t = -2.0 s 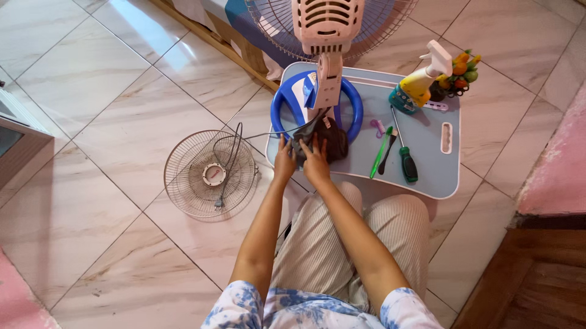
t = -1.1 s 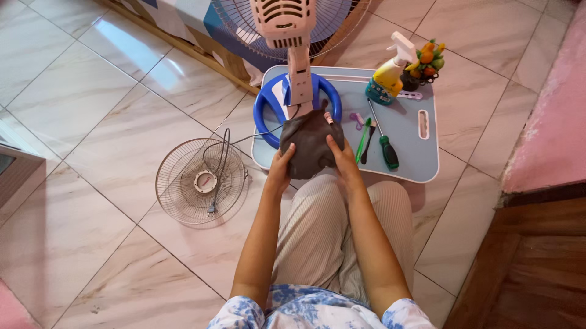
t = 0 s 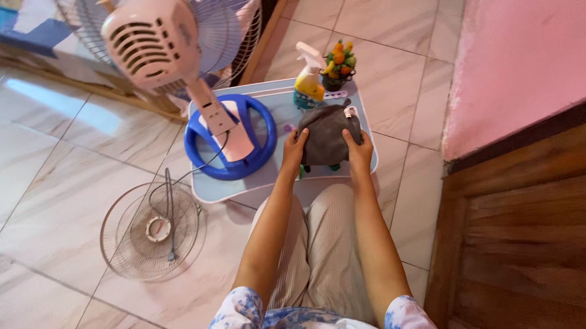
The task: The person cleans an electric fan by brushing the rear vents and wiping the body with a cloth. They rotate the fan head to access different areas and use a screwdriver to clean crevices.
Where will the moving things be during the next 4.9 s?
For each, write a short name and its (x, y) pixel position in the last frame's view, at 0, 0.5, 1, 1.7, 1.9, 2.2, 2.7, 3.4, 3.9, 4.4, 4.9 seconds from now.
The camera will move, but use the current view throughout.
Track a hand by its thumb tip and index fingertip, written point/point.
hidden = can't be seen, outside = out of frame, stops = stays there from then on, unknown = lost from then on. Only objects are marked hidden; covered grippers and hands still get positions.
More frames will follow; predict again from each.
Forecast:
dark gray cloth: (328, 135) (352, 129) (360, 134) (360, 140) stops
small black cleaning brush: (310, 149) (310, 149) (310, 149) (310, 149) (310, 149) (310, 150) (309, 153) (287, 131) (258, 106) (241, 99) (226, 102)
left hand: (305, 130)/(307, 126) (331, 126)/(334, 127) (340, 133)/(336, 127) (307, 134)/(309, 132) (303, 139)/(305, 140) (306, 140)/(310, 147) (308, 141)/(312, 147) (266, 131)/(268, 129) (224, 104)/(198, 87) (232, 110)/(214, 94) (227, 110)/(212, 96)
right hand: (345, 130)/(350, 128) (366, 128)/(373, 126) (373, 130)/(384, 128) (327, 133)/(327, 133) (314, 140)/(313, 144) (311, 141)/(312, 142) (308, 145)/(310, 145) (287, 136)/(289, 127) (261, 117)/(263, 110) (243, 104)/(242, 96) (222, 101)/(227, 94)

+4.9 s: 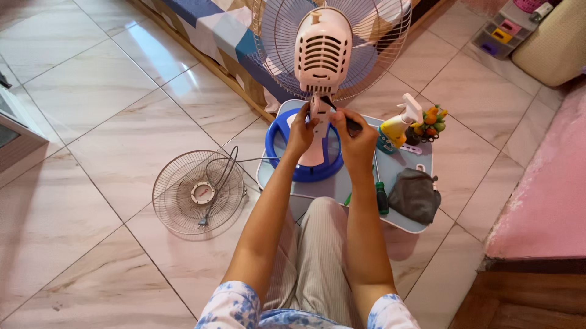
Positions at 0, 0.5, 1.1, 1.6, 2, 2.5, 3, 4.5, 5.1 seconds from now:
small black cleaning brush: (342, 115) (337, 115) (342, 117) (337, 127) (330, 133) (335, 130) (330, 132) (342, 115) (338, 116)
right hand: (339, 113)/(341, 109) (334, 120)/(335, 114) (343, 120)/(343, 114) (333, 129)/(334, 123) (329, 137)/(330, 129) (330, 136)/(331, 128) (332, 136)/(332, 127) (340, 119)/(341, 111) (341, 121)/(342, 111)

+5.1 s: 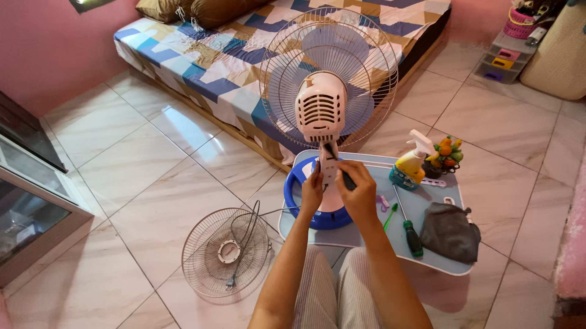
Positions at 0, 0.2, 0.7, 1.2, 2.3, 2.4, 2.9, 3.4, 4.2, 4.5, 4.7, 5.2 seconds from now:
small black cleaning brush: (340, 167) (341, 170) (341, 172) (338, 175) (340, 182) (342, 180) (342, 184) (338, 184) (341, 181) (341, 178) (342, 179) (337, 178)
left hand: (322, 173)/(318, 161) (322, 173)/(318, 162) (320, 174)/(317, 162) (320, 177)/(317, 165) (321, 181)/(318, 168) (322, 182)/(318, 169) (321, 188)/(316, 172) (322, 193)/(316, 175) (305, 184)/(314, 175) (300, 184)/(313, 174) (300, 185)/(313, 175) (301, 179)/(315, 173)
right hand: (341, 172)/(341, 162) (343, 174)/(342, 163) (340, 180)/(340, 171) (334, 181)/(334, 172) (339, 183)/(338, 180) (341, 183)/(339, 178) (342, 185)/(341, 180) (340, 186)/(338, 182) (344, 181)/(340, 178) (341, 182)/(338, 177) stops

